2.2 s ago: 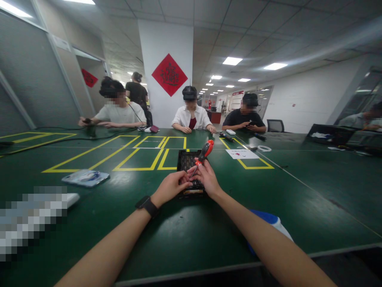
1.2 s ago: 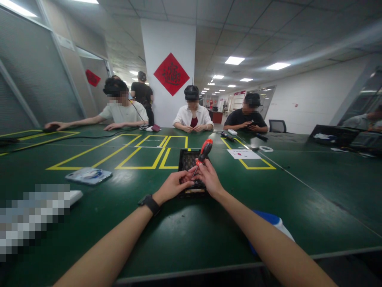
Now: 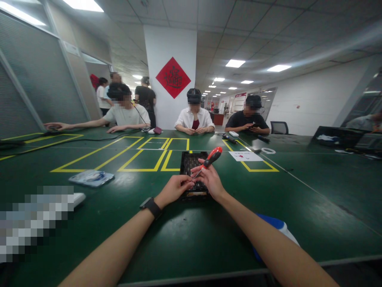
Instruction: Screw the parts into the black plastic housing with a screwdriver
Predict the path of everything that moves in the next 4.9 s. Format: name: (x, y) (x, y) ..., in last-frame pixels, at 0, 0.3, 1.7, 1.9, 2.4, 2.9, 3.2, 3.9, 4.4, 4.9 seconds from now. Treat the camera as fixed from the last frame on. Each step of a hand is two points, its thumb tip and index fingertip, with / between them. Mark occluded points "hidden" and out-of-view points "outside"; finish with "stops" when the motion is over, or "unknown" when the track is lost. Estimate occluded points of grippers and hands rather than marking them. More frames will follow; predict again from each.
red and black screwdriver: (209, 161) (213, 158) (220, 162) (221, 162) (223, 162) (225, 161) (224, 162) (222, 162) stops
left hand: (194, 184)/(194, 185) (188, 175)/(190, 176) (193, 175)/(193, 176) stops
right hand: (203, 168)/(201, 161) (207, 163)/(206, 159) (212, 162)/(211, 164) (214, 161)/(213, 164) (215, 160)/(215, 163) (219, 159)/(219, 162) (215, 160)/(219, 160) (212, 162)/(216, 160) stops

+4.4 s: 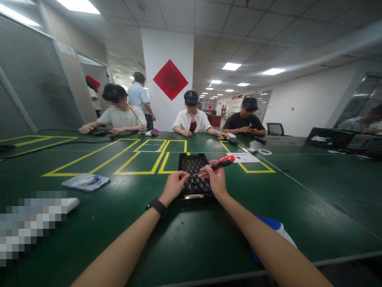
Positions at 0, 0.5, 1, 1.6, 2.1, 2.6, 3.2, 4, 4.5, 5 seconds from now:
red and black screwdriver: (217, 165) (217, 165) (208, 167) (211, 165) (211, 165) (217, 164) (219, 162) (222, 161) stops
left hand: (189, 175)/(190, 177) (189, 175)/(190, 177) (189, 175)/(189, 177) (189, 176)/(189, 177) (189, 177)/(190, 178) (187, 173)/(189, 175) (195, 176)/(199, 189) (196, 177)/(198, 191) (199, 189)/(197, 190) (199, 191)/(198, 190)
right hand: (208, 165)/(212, 163) (208, 166)/(211, 163) (199, 173)/(199, 168) (203, 170)/(202, 166) (204, 169)/(203, 166) (211, 165)/(209, 165) (215, 164)/(211, 167) (218, 164)/(213, 166) stops

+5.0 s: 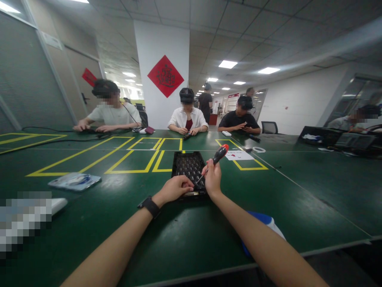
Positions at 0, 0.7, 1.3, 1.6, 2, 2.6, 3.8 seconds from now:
red and black screwdriver: (216, 159) (216, 159) (213, 156) (212, 156) (212, 156) (211, 159) (205, 152)
left hand: (193, 189)/(192, 187) (193, 187)/(193, 186) (200, 181)/(200, 183) (201, 182)/(199, 181) (198, 180)/(200, 183) (199, 182)/(196, 183) (200, 181)/(198, 180)
right hand: (212, 161)/(208, 163) (212, 161)/(208, 163) (211, 161)/(206, 160) (208, 162)/(205, 160) (209, 160)/(205, 156) (206, 162)/(206, 159) (203, 160)/(202, 157)

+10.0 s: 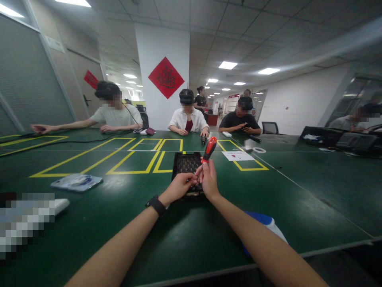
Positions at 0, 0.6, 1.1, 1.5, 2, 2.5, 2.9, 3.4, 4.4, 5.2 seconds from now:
red and black screwdriver: (207, 155) (205, 154) (206, 155) (206, 154) (207, 155) (208, 157) (206, 155) (203, 156) (207, 164) (201, 165)
left hand: (197, 181)/(198, 183) (197, 181)/(197, 183) (197, 182)/(196, 183) (199, 183)/(197, 181) (197, 181)/(198, 182) (198, 182)/(199, 184) (200, 184)/(196, 182) (199, 184)/(199, 185) (183, 166)/(186, 166) (181, 166)/(183, 169)
right hand: (206, 163)/(201, 161) (205, 163)/(201, 161) (204, 164)/(200, 161) (204, 164)/(201, 161) (204, 163)/(201, 161) (206, 163)/(201, 160) (205, 163)/(201, 161) (202, 164)/(200, 163) (202, 164)/(202, 161) (197, 168)/(199, 163)

